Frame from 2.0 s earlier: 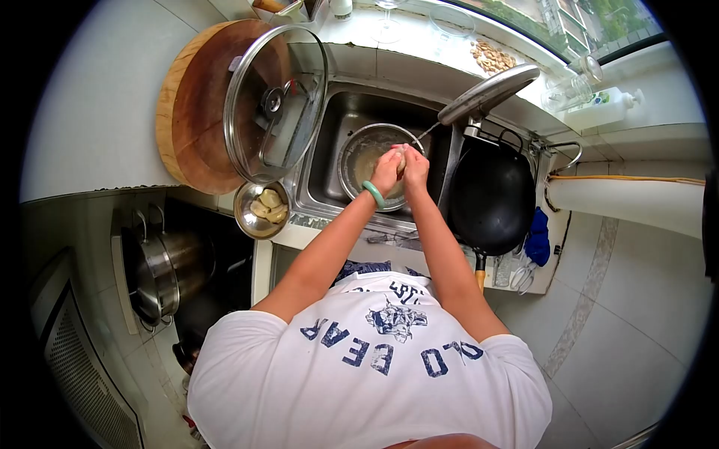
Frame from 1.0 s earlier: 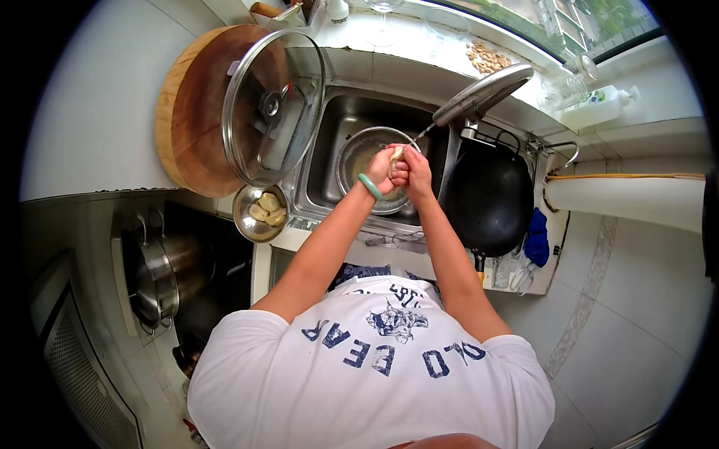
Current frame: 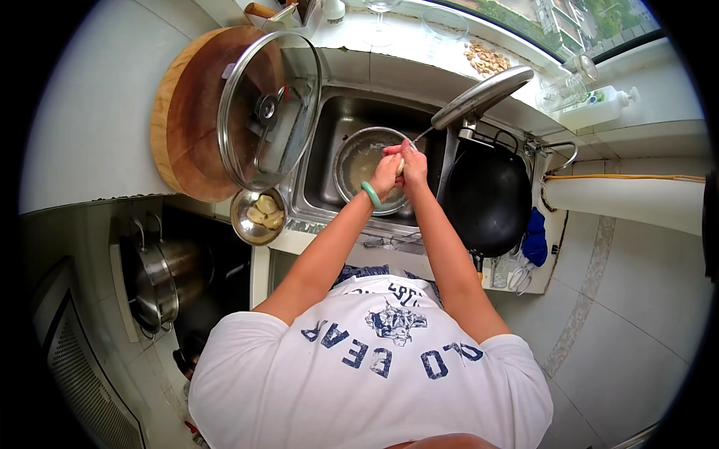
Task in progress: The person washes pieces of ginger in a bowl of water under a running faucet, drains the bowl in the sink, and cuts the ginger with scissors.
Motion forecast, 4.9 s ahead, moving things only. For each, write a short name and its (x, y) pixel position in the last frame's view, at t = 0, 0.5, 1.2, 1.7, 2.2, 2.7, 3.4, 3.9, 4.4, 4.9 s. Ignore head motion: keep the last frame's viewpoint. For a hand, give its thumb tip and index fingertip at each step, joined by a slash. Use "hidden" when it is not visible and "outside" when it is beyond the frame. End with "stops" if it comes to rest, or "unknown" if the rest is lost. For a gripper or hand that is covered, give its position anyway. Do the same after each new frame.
single pale ginger piece: (400, 165) (400, 162) (391, 151) (388, 153) (386, 154) (384, 149) (392, 152) (394, 157) (392, 164) (392, 167)
left hand: (402, 152)/(410, 159) (395, 152)/(405, 155) (390, 153)/(393, 147) (392, 155)/(390, 149) (389, 156)/(389, 152) (387, 147)/(386, 142) (391, 146)/(392, 146) (400, 148)/(393, 149) (391, 155)/(391, 151) (390, 157)/(389, 160)
right hand: (403, 145)/(389, 148) (404, 143)/(386, 143) (397, 157)/(399, 151) (398, 148)/(396, 151) (398, 150)/(393, 153) (393, 151)/(393, 148) (397, 147)/(396, 143) (401, 155)/(401, 154) (397, 159)/(395, 157) (395, 155)/(393, 157)

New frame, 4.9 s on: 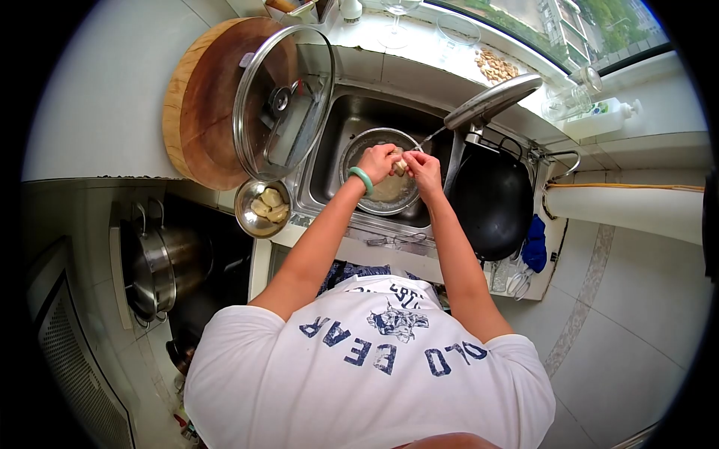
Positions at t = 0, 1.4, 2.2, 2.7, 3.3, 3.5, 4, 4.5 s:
single pale ginger piece: (400, 166) (399, 169) (400, 170) (399, 161) (399, 156) (398, 156) (398, 147) (397, 153)

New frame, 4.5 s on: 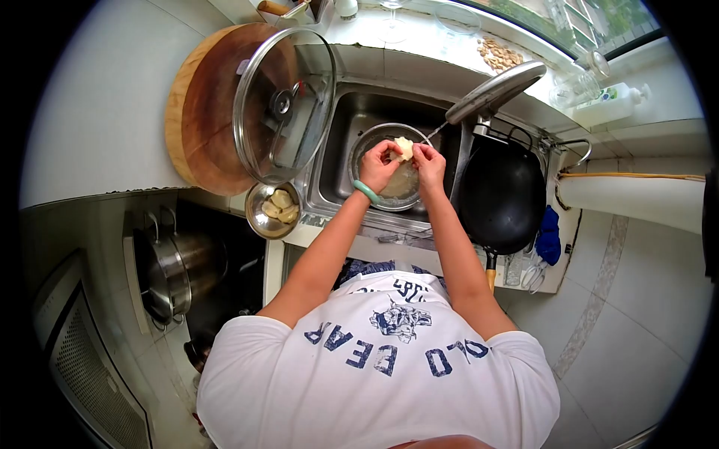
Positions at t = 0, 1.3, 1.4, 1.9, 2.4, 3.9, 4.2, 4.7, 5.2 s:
single pale ginger piece: (403, 148) (412, 148) (413, 147) (409, 153) (413, 154) (404, 152) (409, 154) (412, 156) (388, 137)
left hand: (398, 161)/(398, 153) (406, 150)/(404, 135) (407, 150)/(404, 135) (409, 153)/(407, 147) (403, 152)/(400, 137) (405, 158)/(400, 137) (406, 161)/(391, 134) (406, 152)/(398, 131) (383, 133)/(385, 130)
right hand: (413, 144)/(410, 145) (408, 148)/(410, 143) (409, 148)/(411, 142) (414, 147)/(413, 147) (420, 144)/(417, 142) (415, 152)/(413, 142) (415, 159)/(418, 142) (413, 151)/(414, 144) (412, 143)/(409, 132)

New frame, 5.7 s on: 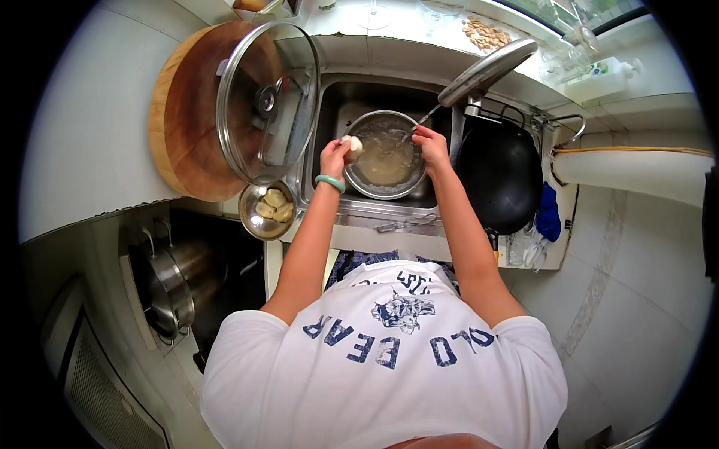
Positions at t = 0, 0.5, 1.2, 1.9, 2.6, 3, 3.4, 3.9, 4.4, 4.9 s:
single pale ginger piece: (353, 146) (342, 157) (340, 168) (334, 176) (324, 180) (326, 182) (330, 200) (351, 198) (357, 201) (363, 201)
large steel mixing bowl: (385, 155) (385, 155) (385, 154) (379, 146) (370, 159) (369, 142) (378, 149) (385, 142) (393, 144) (397, 144)
left hand: (348, 141)/(347, 140) (339, 151)/(338, 148) (336, 164)/(336, 161) (330, 172)/(330, 169) (320, 176)/(321, 171) (322, 179)/(323, 173) (316, 170)/(339, 191) (356, 180)/(357, 189) (361, 182)/(359, 190) (367, 184)/(368, 193)
right hand: (411, 137)/(414, 126) (482, 106)/(479, 106) (412, 177)/(421, 181) (409, 168)/(409, 173) (404, 182)/(405, 185) (388, 183)/(370, 188) (407, 180)/(403, 180) (425, 166)/(423, 169) (495, 127)/(502, 116) (428, 173)/(430, 171)

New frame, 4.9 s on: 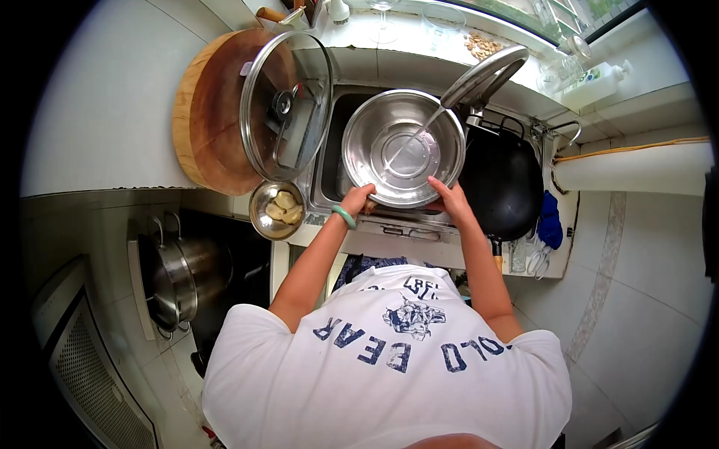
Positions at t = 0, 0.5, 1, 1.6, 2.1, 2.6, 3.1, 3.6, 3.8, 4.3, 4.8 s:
single pale ginger piece: (370, 205) (355, 203) (341, 205) (342, 204) (340, 205) (339, 212) (336, 215) (356, 199) (365, 194) (387, 181) (397, 170)
large steel mixing bowl: (403, 148) (405, 131) (390, 146) (398, 148) (383, 152) (358, 157) (382, 162) (389, 163) stops
left hand: (374, 188)/(375, 197) (365, 188)/(366, 196) (337, 198)/(346, 194) (340, 197)/(347, 193) (339, 198)/(345, 194) (339, 199)/(342, 195) (333, 211)/(339, 204) (355, 195)/(354, 188) (365, 190)/(359, 186) (372, 192)/(375, 183) (292, 210)/(273, 194)
right hand: (432, 177)/(434, 177) (431, 169)/(444, 154) (423, 179)/(420, 182) (427, 171)/(424, 176) (416, 191)/(420, 194) (394, 194)/(376, 195) (405, 194)/(398, 194) (404, 191)/(403, 190) (408, 188)/(413, 191) (384, 185)/(382, 181) (369, 196)/(368, 192)

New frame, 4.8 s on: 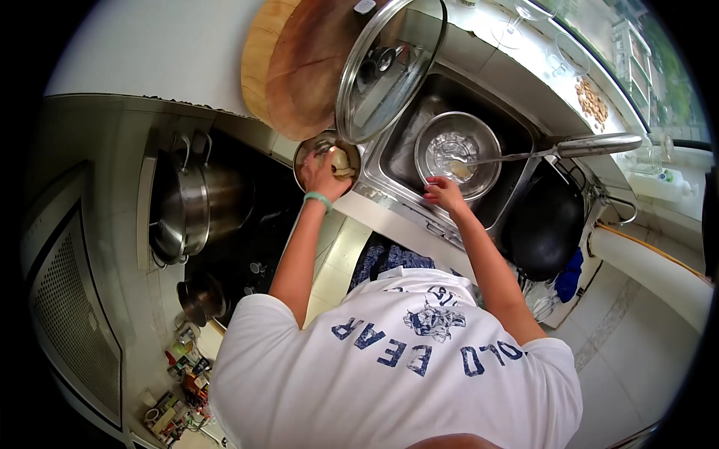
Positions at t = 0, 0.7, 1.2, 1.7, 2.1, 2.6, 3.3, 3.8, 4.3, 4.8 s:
small steel bowl: (327, 164) (327, 164) (327, 164) (327, 164) (329, 164) (366, 194) (471, 166) (454, 160) (443, 158) (435, 125)
handful of ginger pieces: (337, 164) (338, 161) (395, 180) (464, 168) stops
left hand: (346, 173)/(330, 148) (341, 166)/(339, 155) (402, 176)/(404, 165) (389, 182)/(389, 170) (331, 189)/(313, 187) (352, 218)/(336, 199) (450, 178)/(439, 142) (430, 156)/(427, 134) (421, 166)/(429, 155) (423, 147)/(443, 143)
right hand: (427, 187)/(426, 181) (442, 195)/(439, 189) (457, 200)/(454, 195) (464, 201)/(462, 196) (457, 190)/(454, 185) (476, 201)/(473, 194) (448, 184)/(449, 160) (472, 192)/(468, 184) (471, 196)/(472, 179) (516, 215)/(516, 206)

